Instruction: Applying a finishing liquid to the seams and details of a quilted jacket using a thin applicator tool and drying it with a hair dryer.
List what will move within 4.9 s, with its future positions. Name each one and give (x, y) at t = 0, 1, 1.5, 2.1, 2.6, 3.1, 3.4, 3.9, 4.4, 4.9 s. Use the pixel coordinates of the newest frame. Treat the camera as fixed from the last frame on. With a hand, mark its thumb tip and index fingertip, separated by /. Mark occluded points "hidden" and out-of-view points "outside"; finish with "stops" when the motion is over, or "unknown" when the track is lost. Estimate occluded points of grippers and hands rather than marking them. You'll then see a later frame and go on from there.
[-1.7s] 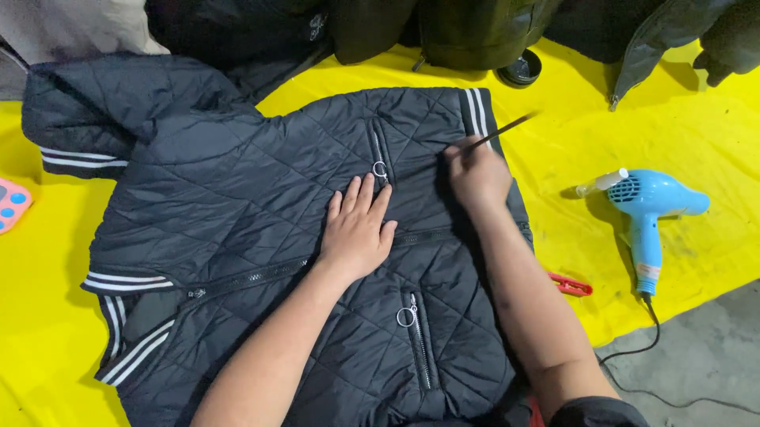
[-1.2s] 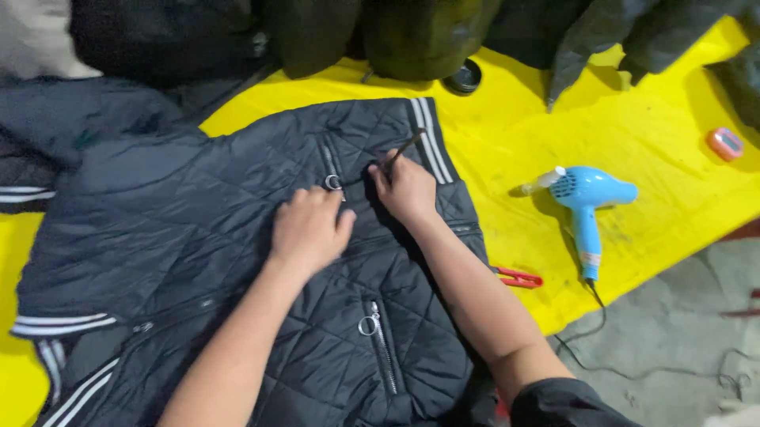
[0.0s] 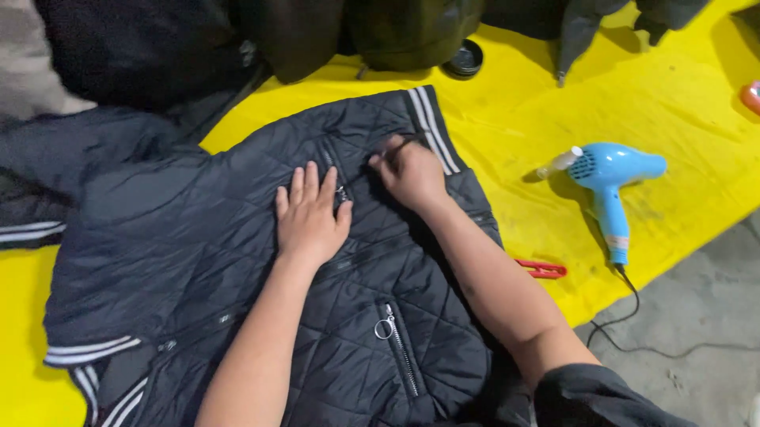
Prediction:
thin applicator stick with cloth tip: (399, 147) (343, 120) (315, 106) (410, 105) (412, 95) (396, 90) (386, 131) (386, 124) (386, 126) (377, 135)
left hand: (348, 203)/(332, 171) (318, 207)/(286, 167) (317, 203)/(288, 167) stops
right hand: (374, 162)/(387, 156) (300, 160)/(305, 145) (299, 154)/(306, 140) (380, 134)/(390, 127) (377, 137)/(394, 123) (361, 147)/(376, 137) (342, 154)/(349, 147) (346, 153)/(353, 141) (350, 156)/(359, 145) (336, 165)/(341, 155)

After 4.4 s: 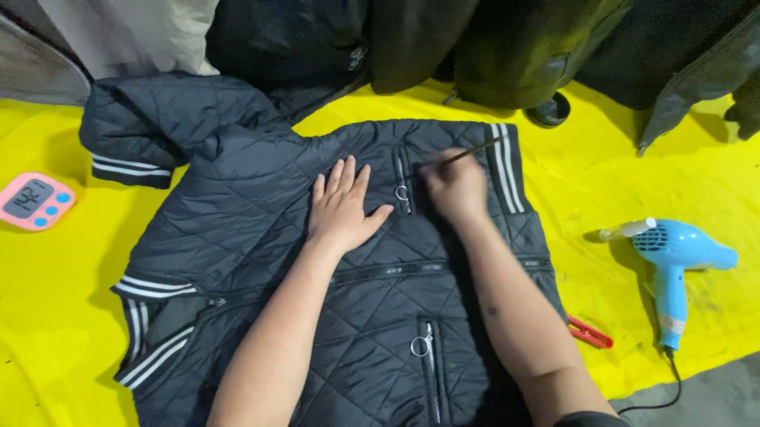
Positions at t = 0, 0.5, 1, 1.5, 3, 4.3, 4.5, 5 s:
thin applicator stick with cloth tip: (465, 153) (457, 159) (440, 166) (448, 167) (433, 202) (510, 153) (496, 168) (482, 185)
right hand: (424, 172)/(434, 164) (410, 177)/(417, 169) (407, 180)/(412, 172) (408, 192)/(415, 186) (395, 214)/(402, 210) (467, 186)/(480, 178) (432, 201)/(442, 192) (439, 203)/(449, 195)

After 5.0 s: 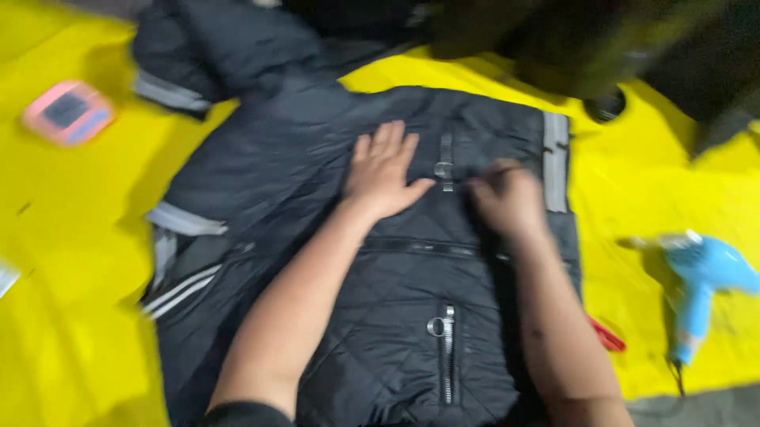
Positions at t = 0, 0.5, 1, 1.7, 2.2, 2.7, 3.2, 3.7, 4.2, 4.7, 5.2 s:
thin applicator stick with cloth tip: (525, 172) (507, 188) (540, 156) (563, 139) (549, 116) (517, 86) (495, 116) (550, 96) (532, 86) (615, 110) (643, 164)
right hand: (474, 184)/(485, 178) (469, 176)/(472, 169) (464, 181)/(480, 168) (500, 169)/(519, 167) (501, 151)/(517, 147) (485, 127)/(499, 124) (457, 134)/(466, 127) (480, 127)/(499, 112) (474, 132)/(485, 123) (552, 150)/(583, 141) (586, 209)/(606, 203)

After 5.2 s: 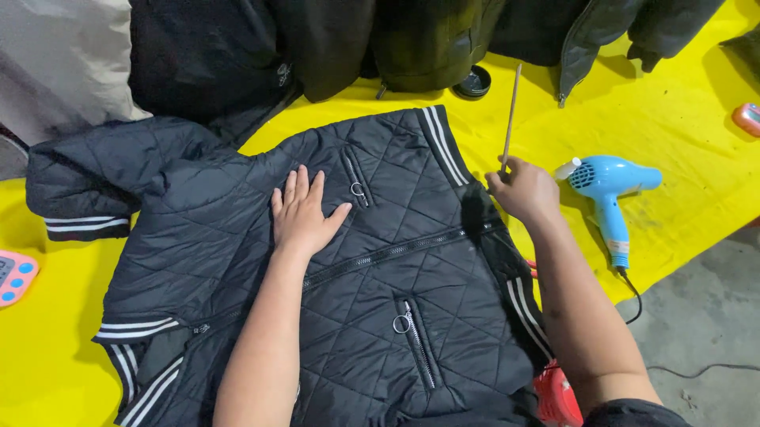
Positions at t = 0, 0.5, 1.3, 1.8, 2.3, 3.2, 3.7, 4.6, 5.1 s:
thin applicator stick with cloth tip: (511, 121) (479, 160) stops
blue hair dryer: (607, 187) (607, 187) (606, 187) (626, 154) (425, 167) (381, 177) (355, 153) (409, 169) (405, 224)
left hand: (347, 202)/(320, 174) (346, 204)/(319, 173) (348, 205)/(320, 175) (373, 206)/(346, 172) (413, 220)/(391, 192) (332, 180)/(323, 162) (287, 171)/(288, 159) (272, 172)/(281, 165) (284, 172)/(286, 165)
right hand: (486, 173)/(501, 162) (627, 212)/(668, 193) (591, 215)/(613, 226) (624, 221)/(598, 208) (443, 202)/(443, 206) (396, 224)/(395, 202) (365, 200)/(367, 184) (413, 222)/(419, 195) (426, 278)/(422, 241)

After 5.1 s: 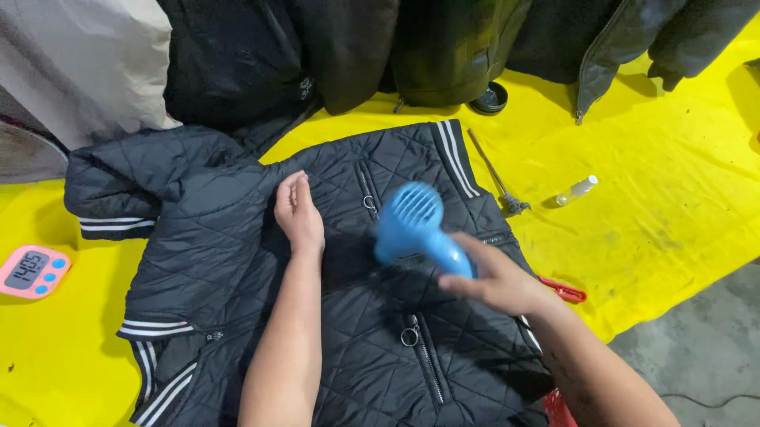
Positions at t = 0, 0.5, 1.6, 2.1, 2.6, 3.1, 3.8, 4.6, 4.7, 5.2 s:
blue hair dryer: (416, 232) (402, 198) (412, 143) (436, 153) (467, 250) (481, 247) (408, 218) (398, 173) (406, 169) (432, 143)
left hand: (301, 178)/(303, 172) (274, 170)/(298, 167) (267, 173)/(297, 166) (292, 173)/(299, 166) (331, 185)/(329, 173) (412, 232)/(393, 195) (324, 186)/(318, 178) (297, 177)/(303, 171) stops
right hand: (435, 287)/(432, 250) (423, 241)/(423, 209) (411, 187)/(429, 158) (432, 209)/(443, 181) (514, 308)/(489, 274) (523, 307)/(507, 280) (445, 273)/(433, 226) (424, 232)/(419, 194) (423, 227)/(433, 183) (428, 202)/(447, 162)

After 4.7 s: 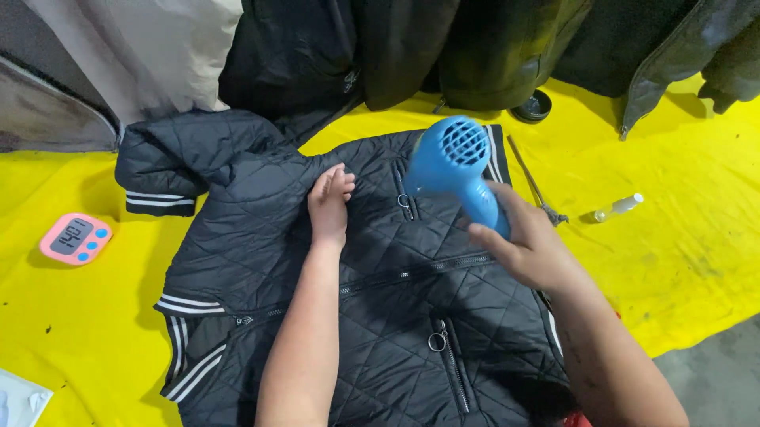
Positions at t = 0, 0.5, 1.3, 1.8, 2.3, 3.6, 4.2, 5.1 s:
blue hair dryer: (455, 170) (484, 145) (506, 190) (550, 284) (565, 352) (588, 349) (621, 295) outside
left hand: (340, 169)/(342, 163) (335, 168)/(337, 161) (343, 172)/(345, 163) (447, 220)/(454, 202) (467, 378)/(469, 319) (463, 370)/(450, 306) (422, 308)/(409, 264) (435, 319)/(417, 276)
right hand: (468, 229)/(479, 186) (473, 204)/(496, 166) (512, 251)/(524, 209) (593, 353)/(579, 304) (634, 418)/(598, 365) (635, 409)/(618, 379) (638, 370)/(671, 347) (751, 320)/outside

